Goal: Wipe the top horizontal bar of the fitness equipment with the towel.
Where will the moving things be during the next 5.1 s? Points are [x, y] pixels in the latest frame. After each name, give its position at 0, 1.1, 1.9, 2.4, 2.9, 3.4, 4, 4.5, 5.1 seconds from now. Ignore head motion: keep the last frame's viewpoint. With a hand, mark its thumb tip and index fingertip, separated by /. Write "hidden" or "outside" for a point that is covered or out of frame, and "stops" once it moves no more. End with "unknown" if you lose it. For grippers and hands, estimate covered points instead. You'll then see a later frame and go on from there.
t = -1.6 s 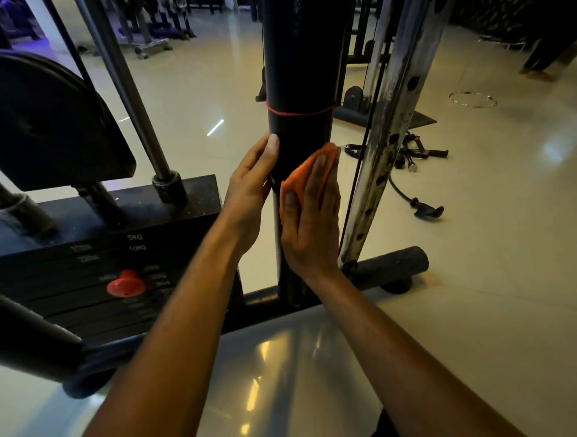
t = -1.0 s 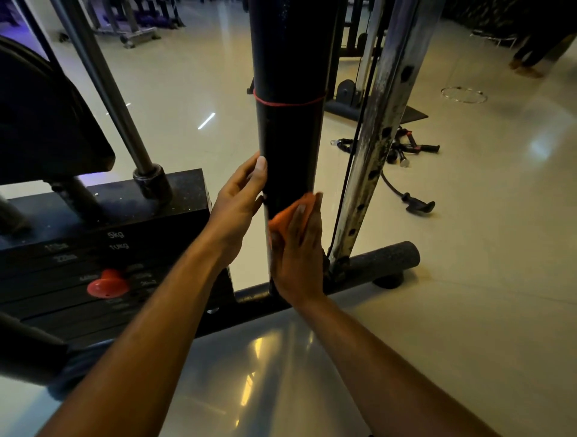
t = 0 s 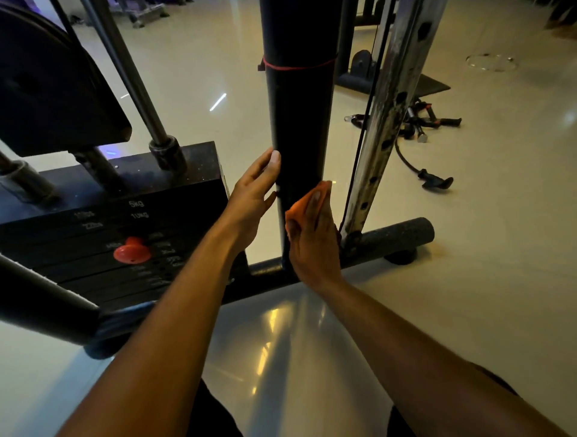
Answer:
orange towel: [307, 205] [306, 237] [311, 271] [308, 272] [307, 270] [309, 269] [301, 263] [310, 270] [314, 272]
left hand: [280, 158]/[280, 150] [280, 183]/[286, 180] [282, 233]/[289, 228] [287, 237]/[287, 230] [282, 237]/[288, 231] [282, 236]/[289, 230] [282, 236]/[286, 228] [283, 237]/[288, 230] [288, 244]/[284, 233]
right hand: [287, 219]/[322, 187] [286, 244]/[321, 223] [295, 272]/[322, 261] [292, 267]/[319, 263] [287, 271]/[319, 263] [288, 273]/[320, 260] [278, 267]/[313, 251] [290, 275]/[319, 259] [300, 276]/[322, 257]

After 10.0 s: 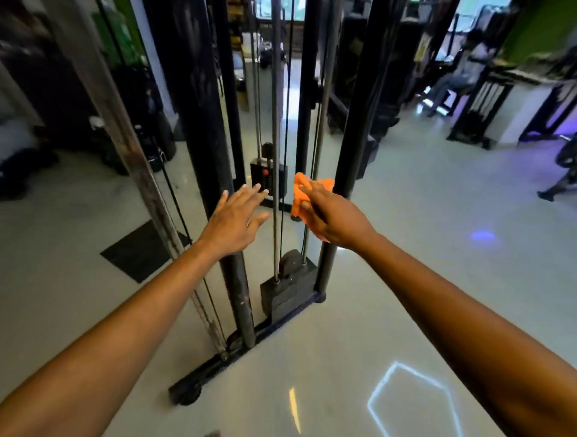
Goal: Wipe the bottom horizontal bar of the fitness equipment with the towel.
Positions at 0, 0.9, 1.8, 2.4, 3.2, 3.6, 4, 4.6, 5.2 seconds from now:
orange towel: [307, 196] outside outside outside outside outside outside outside outside
right hand: [302, 205]/[300, 182] outside unknown

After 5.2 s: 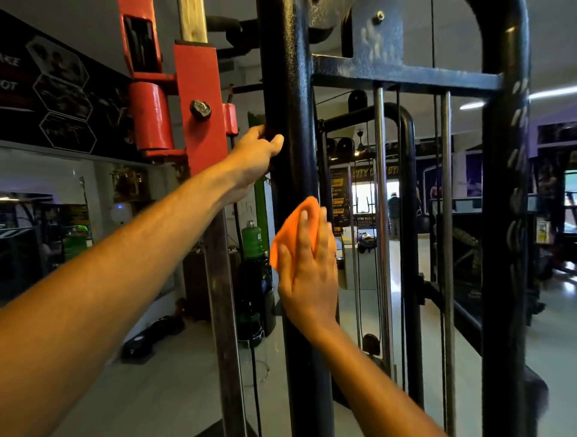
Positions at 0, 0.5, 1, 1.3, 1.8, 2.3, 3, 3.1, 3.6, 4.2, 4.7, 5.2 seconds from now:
orange towel: [296, 233] [297, 250] [299, 272] [299, 248] [302, 285] [306, 334] [303, 306] [302, 314] [305, 342] [309, 371] [316, 407] [314, 436]
left hand: [282, 138]/[279, 133] [282, 173]/[277, 160] [285, 194]/[278, 178] [286, 202]/[278, 185] [287, 228]/[276, 206] [288, 257]/[279, 238] [287, 279]/[281, 256] [290, 284]/[281, 262] [289, 312]/[279, 291] [293, 345]/[285, 322] [296, 360]/[291, 345] [297, 386]/[291, 364]
right hand: [281, 246]/[311, 210] [285, 263]/[310, 229] [287, 285]/[315, 251] [289, 257]/[315, 222] [291, 293]/[316, 260] [292, 344]/[321, 312] [292, 320]/[318, 289] [293, 330]/[318, 299] [294, 353]/[322, 324] [296, 384]/[324, 353] [305, 421]/[330, 386] outside/[330, 414]

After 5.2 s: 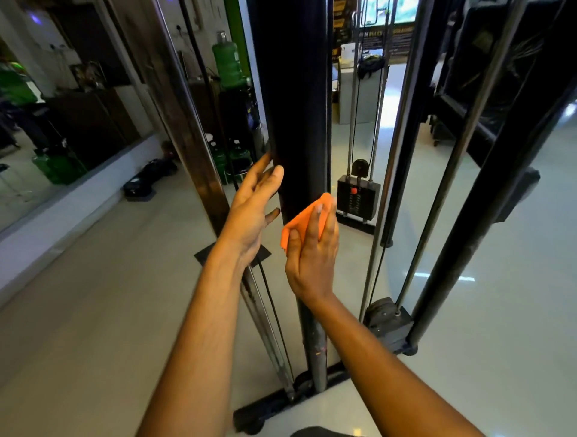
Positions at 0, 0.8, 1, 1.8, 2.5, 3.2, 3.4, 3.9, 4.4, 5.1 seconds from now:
orange towel: [306, 221] [303, 222] [306, 255] [309, 237] [311, 268] [315, 289] [313, 293] [314, 314] [317, 323] [317, 322]
left hand: [286, 173]/[277, 154] [283, 184]/[274, 161] [286, 190]/[277, 167] [290, 217]/[287, 204] [296, 229]/[287, 221] [296, 271]/[295, 259] [298, 277]/[296, 264] [297, 288]/[298, 275] [300, 299]/[298, 288] [299, 309]/[300, 296]
right hand: [293, 229]/[323, 200] [289, 233]/[320, 206] [292, 265]/[319, 239] [297, 243]/[328, 219] [298, 280]/[327, 252] [301, 298]/[327, 274] [301, 302]/[325, 284] [302, 322]/[325, 304] [306, 329]/[326, 312] [308, 328]/[327, 312]

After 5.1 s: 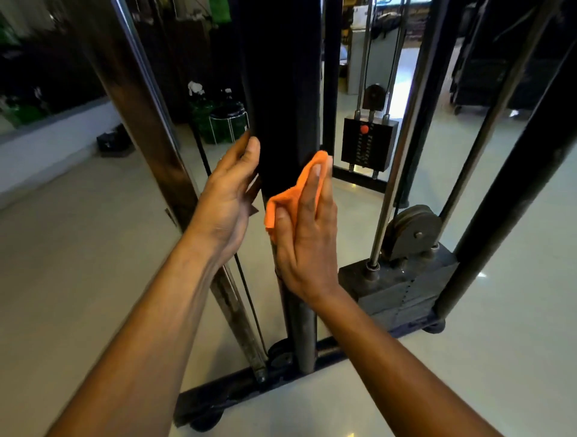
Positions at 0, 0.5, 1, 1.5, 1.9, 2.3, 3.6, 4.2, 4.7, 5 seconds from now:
orange towel: [298, 192] [295, 251] [298, 284] [300, 309] [301, 305] [303, 320] [304, 345] [305, 342] [304, 354] [301, 334]
left hand: [258, 148]/[265, 138] [274, 219]/[276, 200] [281, 255]/[274, 228] [283, 276]/[277, 252] [282, 294]/[282, 274] [289, 302]/[281, 280] [289, 320]/[288, 302] [291, 333]/[286, 313] [289, 338]/[289, 318] [283, 332]/[294, 332]
right hand: [279, 208]/[321, 166] [282, 265]/[313, 232] [286, 294]/[314, 267] [288, 315]/[314, 297] [291, 315]/[318, 293] [292, 326]/[319, 303] [294, 349]/[317, 332] [297, 346]/[317, 332] [296, 357]/[313, 348] [295, 340]/[316, 323]

